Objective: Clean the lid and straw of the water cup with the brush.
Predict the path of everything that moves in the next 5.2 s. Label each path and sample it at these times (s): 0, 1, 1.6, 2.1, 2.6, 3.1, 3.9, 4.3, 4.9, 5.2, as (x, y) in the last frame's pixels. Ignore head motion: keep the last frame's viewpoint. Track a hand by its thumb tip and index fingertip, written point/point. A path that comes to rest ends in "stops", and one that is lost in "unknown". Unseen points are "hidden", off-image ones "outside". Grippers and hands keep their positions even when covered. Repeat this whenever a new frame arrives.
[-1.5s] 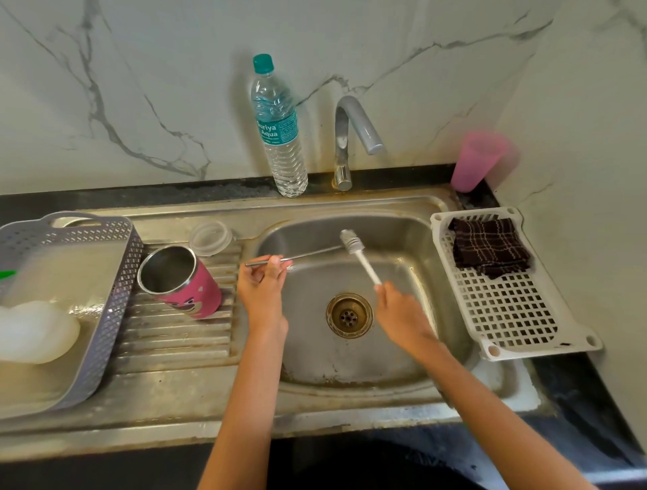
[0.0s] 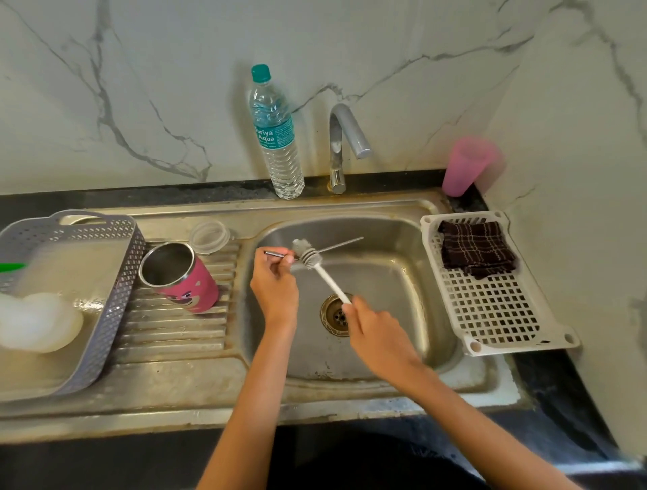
bent metal straw: (315, 252) (308, 260) (304, 278) (293, 283) (275, 273) (276, 267) (277, 267) (273, 259) (270, 241) (238, 200)
white and grey bottle brush: (356, 310) (392, 296) (397, 289) (391, 278) (389, 283) (405, 273) (403, 277) (392, 278) (390, 270) (380, 266)
left hand: (286, 259)/(286, 254) (295, 228)/(303, 232) (312, 242)/(322, 236) (302, 240)/(313, 240) (310, 251)/(306, 239) (314, 251)/(300, 224) (313, 250)/(295, 216) (311, 245)/(293, 208) (299, 242)/(302, 202) (259, 214)/(278, 198)
right hand: (347, 304)/(351, 320) (371, 289)/(376, 304) (378, 279)/(381, 287) (378, 270)/(381, 281) (372, 272)/(375, 282) (391, 261)/(392, 269) (391, 266)/(391, 276) (380, 268)/(380, 279) (380, 261)/(381, 271) (369, 262)/(373, 277)

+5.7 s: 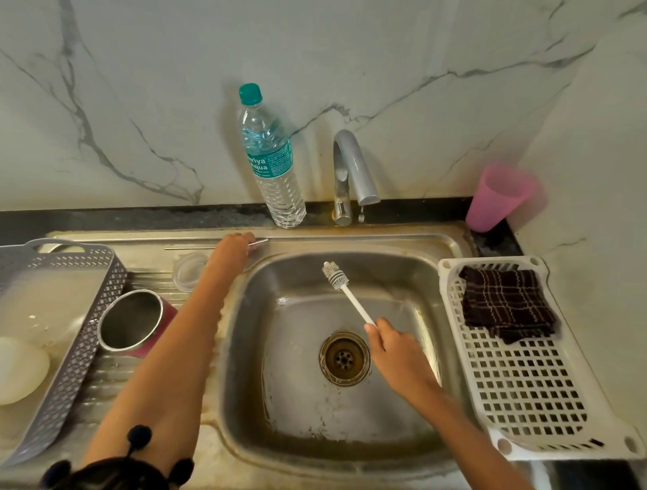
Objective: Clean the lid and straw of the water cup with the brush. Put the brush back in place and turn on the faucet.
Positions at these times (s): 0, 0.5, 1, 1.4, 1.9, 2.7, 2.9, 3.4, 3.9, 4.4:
white and grey bottle brush: (379, 333) (378, 343) (415, 294) (523, 184) (589, 85) (541, 125) stops
pink cartoon steel tumbler: (144, 324) (144, 324) (144, 324) (144, 324) (144, 324) (144, 324) (144, 324) (144, 324) (150, 327) (275, 281)
left hand: (245, 250)/(249, 244) (246, 247)/(247, 233) (328, 273)/(327, 263) (367, 262)/(371, 258) (391, 243)/(394, 245) (353, 271)/(358, 272) (344, 274)/(348, 275) (257, 322)/(251, 327) (194, 325)/(110, 332) (305, 296)/(255, 268)
right hand: (367, 324)/(372, 341) (371, 327)/(356, 328) (390, 298)/(385, 289) (487, 198)/(480, 198) (557, 108)/(584, 84) (519, 150)/(542, 139) (544, 144)/(556, 133) (361, 269)/(359, 267) (319, 286)/(317, 284) (355, 224)/(352, 203)

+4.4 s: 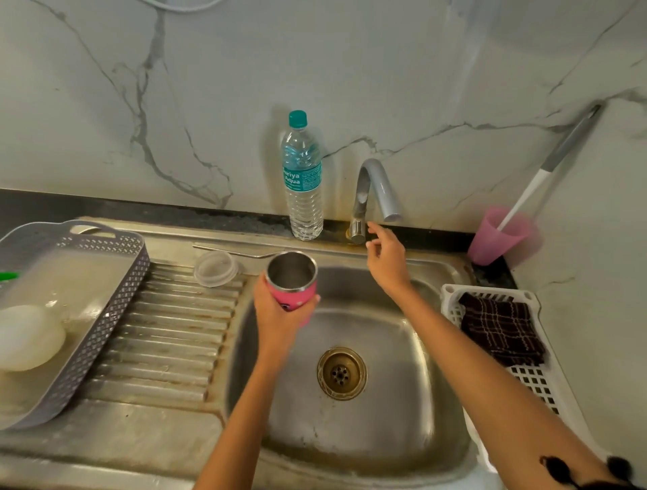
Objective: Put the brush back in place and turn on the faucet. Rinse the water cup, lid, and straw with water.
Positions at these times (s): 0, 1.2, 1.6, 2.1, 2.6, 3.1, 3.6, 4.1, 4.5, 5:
pink cartoon steel tumbler: (292, 284) (357, 289) (360, 286) (338, 286) (348, 290) (348, 288) (347, 296) (345, 300) (342, 300) (358, 298)
left hand: (320, 300)/(277, 269) (368, 310)/(351, 271) (366, 307)/(356, 266) (329, 275)/(320, 275) (328, 271)/(329, 278) (329, 270)/(332, 275) (330, 273)/(332, 282) (333, 277)/(334, 286) (329, 296)/(342, 309) (342, 279)/(359, 289)
right hand: (370, 242)/(369, 223) (342, 282)/(342, 302) (351, 277)/(342, 293) (362, 257)/(355, 279) (348, 267)/(348, 276) (338, 303)/(341, 297) (351, 331)/(346, 309) (356, 325)/(353, 317) (345, 300)/(361, 308) (360, 277)/(358, 280)

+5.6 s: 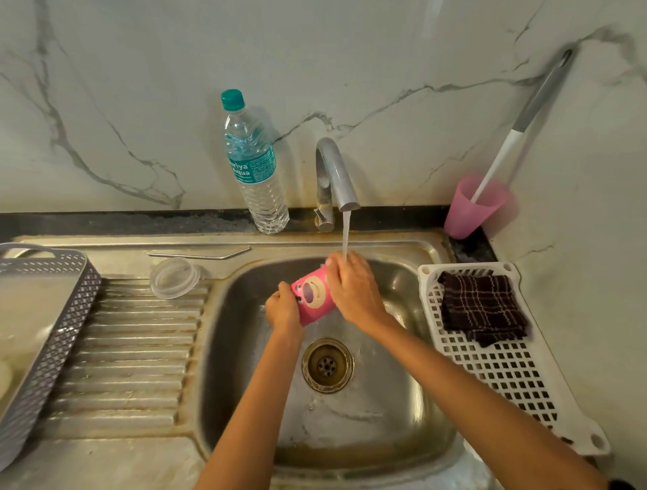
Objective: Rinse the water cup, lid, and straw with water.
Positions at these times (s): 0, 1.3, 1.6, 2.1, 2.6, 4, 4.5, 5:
pink cartoon steel tumbler: (315, 293) (324, 296) (332, 303) (316, 289) (342, 300) (333, 294) (314, 293) (307, 287)
left hand: (284, 285)/(300, 293) (298, 264)/(310, 270) (304, 265)/(309, 275) (286, 281)/(299, 286) (334, 250)/(331, 269) (296, 291)/(312, 302) (288, 290)/(306, 293) (290, 271)/(306, 278)
right hand: (330, 262)/(328, 267) (313, 278)/(320, 280) (312, 272)/(307, 282) (341, 246)/(341, 256) (320, 323)/(334, 281) (332, 267)/(320, 278) (316, 288)/(334, 285) (312, 305)/(314, 297)

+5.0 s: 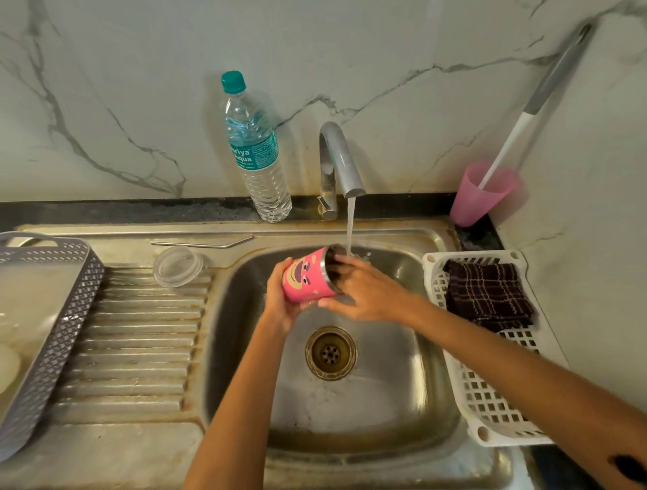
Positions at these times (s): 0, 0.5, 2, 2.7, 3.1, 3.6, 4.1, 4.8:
pink cartoon steel tumbler: (310, 276) (322, 276) (328, 289) (339, 300) (334, 278) (342, 276) (357, 268) (336, 269)
left hand: (293, 260)/(310, 267) (302, 261)/(314, 267) (298, 245)/(310, 256) (329, 246)/(334, 266) (302, 261)/(311, 266) (322, 252)/(317, 261) (355, 272)/(355, 262) (340, 300)/(292, 266)
right hand: (316, 293)/(317, 285) (317, 271)/(320, 269) (319, 263)/(322, 258) (330, 247)/(319, 264) (353, 241)/(332, 245) (376, 250)/(361, 262) (376, 269)/(351, 274) (322, 274)/(355, 240)

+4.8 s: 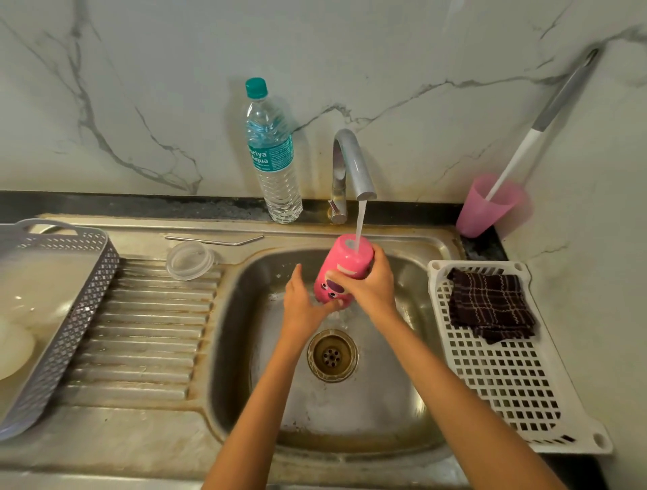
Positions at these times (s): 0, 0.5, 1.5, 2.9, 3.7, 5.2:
pink cartoon steel tumbler: (343, 271) (268, 295) (141, 313) stops
clear round plastic lid: (190, 260) (190, 260) (190, 260) (337, 277) (342, 273) (343, 275)
left hand: (346, 301)/(300, 266) (284, 317)/(253, 276) (168, 339)/(122, 301) (319, 257)/(345, 263) (328, 252)/(346, 264) (334, 252)/(348, 258)
right hand: (329, 274)/(363, 244) (269, 315)/(280, 265) (208, 291)/(183, 268) (334, 298)/(340, 296) (350, 252)/(344, 263) (345, 246)/(343, 251)

